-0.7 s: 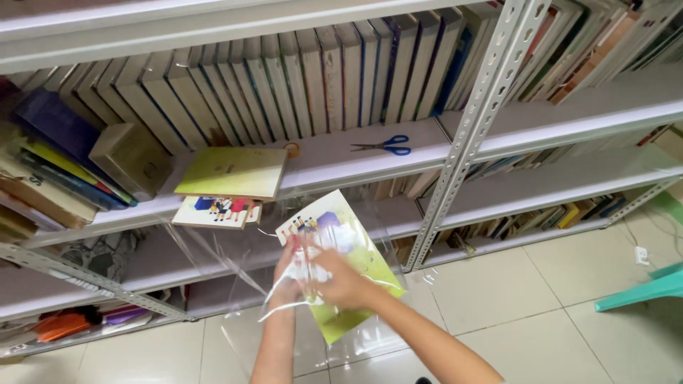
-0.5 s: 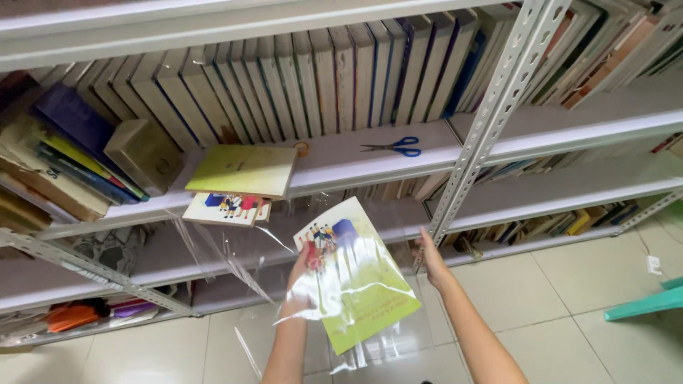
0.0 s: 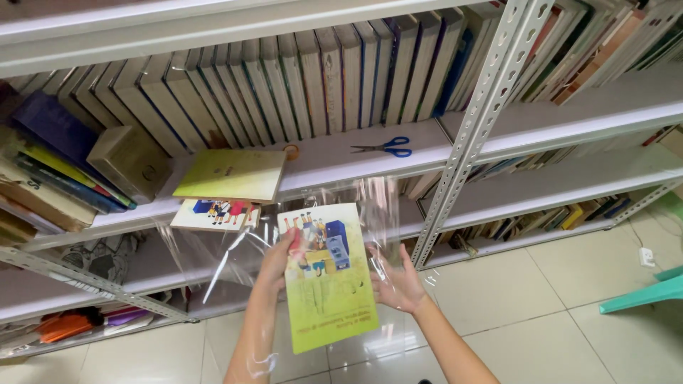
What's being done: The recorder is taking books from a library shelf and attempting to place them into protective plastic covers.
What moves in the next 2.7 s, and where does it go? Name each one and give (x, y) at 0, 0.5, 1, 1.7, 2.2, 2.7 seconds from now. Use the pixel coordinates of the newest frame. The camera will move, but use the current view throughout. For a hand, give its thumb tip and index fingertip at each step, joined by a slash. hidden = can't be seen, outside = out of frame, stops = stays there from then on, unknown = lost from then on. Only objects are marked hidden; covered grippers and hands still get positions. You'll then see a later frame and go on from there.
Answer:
green and white illustrated book: (328, 277) (334, 275) (352, 258) (343, 270) (326, 271) (337, 259)
clear plastic book cover: (320, 279) (310, 279) (335, 273) (298, 273) (276, 274) (303, 277)
left hand: (291, 230)/(304, 237) (300, 229)/(317, 234) (302, 203)/(323, 215) (218, 247)/(222, 242) (183, 251)/(184, 247) (296, 303)/(302, 294)
right hand: (403, 244)/(362, 246) (376, 268)/(363, 269) (383, 264)/(363, 266) (371, 270)/(357, 271) (348, 274)/(348, 266) (369, 262)/(354, 262)

